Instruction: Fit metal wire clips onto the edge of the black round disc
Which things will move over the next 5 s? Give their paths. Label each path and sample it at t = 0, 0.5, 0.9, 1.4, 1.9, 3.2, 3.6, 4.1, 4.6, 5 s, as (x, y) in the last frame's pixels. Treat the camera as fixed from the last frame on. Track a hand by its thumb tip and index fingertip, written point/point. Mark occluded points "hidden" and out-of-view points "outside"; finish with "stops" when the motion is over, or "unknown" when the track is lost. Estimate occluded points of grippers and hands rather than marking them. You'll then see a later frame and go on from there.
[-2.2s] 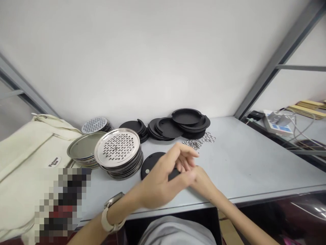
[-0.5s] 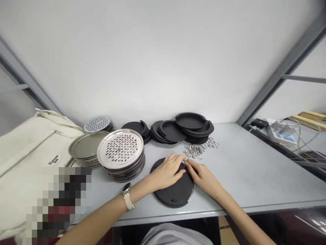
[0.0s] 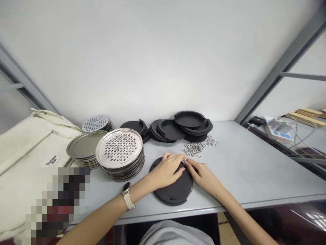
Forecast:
right hand: (187, 163)/(186, 170) (187, 163)/(184, 170) (187, 167)/(187, 172) (187, 165)/(185, 172) (187, 169)/(189, 175) (187, 164)/(188, 172) (187, 164)/(187, 173) (187, 166)/(188, 174) stops

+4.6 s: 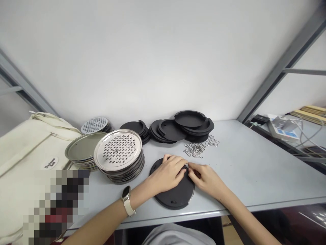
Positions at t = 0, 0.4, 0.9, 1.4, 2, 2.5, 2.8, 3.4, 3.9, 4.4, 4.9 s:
left hand: (185, 169)/(190, 167) (185, 169)/(190, 166) (184, 170)/(190, 167) (186, 169)/(190, 167) (186, 170)/(191, 161) stops

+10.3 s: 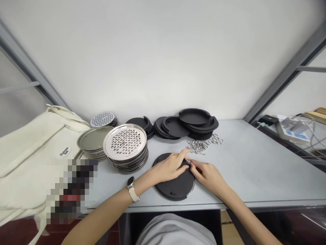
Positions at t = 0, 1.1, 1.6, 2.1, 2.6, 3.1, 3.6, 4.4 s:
left hand: (188, 168)/(193, 152) (188, 167)/(195, 156) (189, 167)/(195, 153) (189, 167)/(193, 154) (189, 167)/(190, 159) stops

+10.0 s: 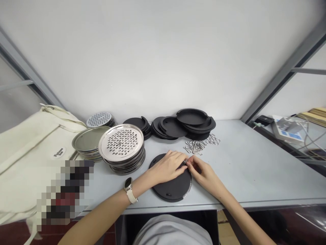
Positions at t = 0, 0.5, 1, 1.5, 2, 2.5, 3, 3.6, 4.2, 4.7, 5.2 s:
black round disc with metal rim: (170, 177) (170, 177) (170, 177) (170, 177) (169, 178) (167, 179) (167, 178) (177, 175) stops
metal wire clip: (185, 161) (186, 163) (186, 161) (186, 162) (185, 162) (186, 164) (186, 163) (190, 156) stops
left hand: (187, 167)/(190, 163) (187, 167)/(188, 165) (187, 168)/(188, 164) (188, 167)/(190, 165) (186, 169)/(190, 161) (174, 177)/(185, 159) (181, 173)/(189, 165) (187, 165)/(188, 150) (186, 173)/(191, 151) (187, 168)/(192, 153) (186, 169)/(193, 153)
right hand: (188, 163)/(190, 169) (188, 163)/(192, 171) (188, 163)/(191, 171) (187, 164)/(191, 172) (187, 165)/(191, 173) (187, 164)/(193, 173) (188, 164)/(195, 173) (192, 157)/(197, 164) (191, 155)/(193, 162) (190, 156)/(188, 160) (190, 156)/(192, 163)

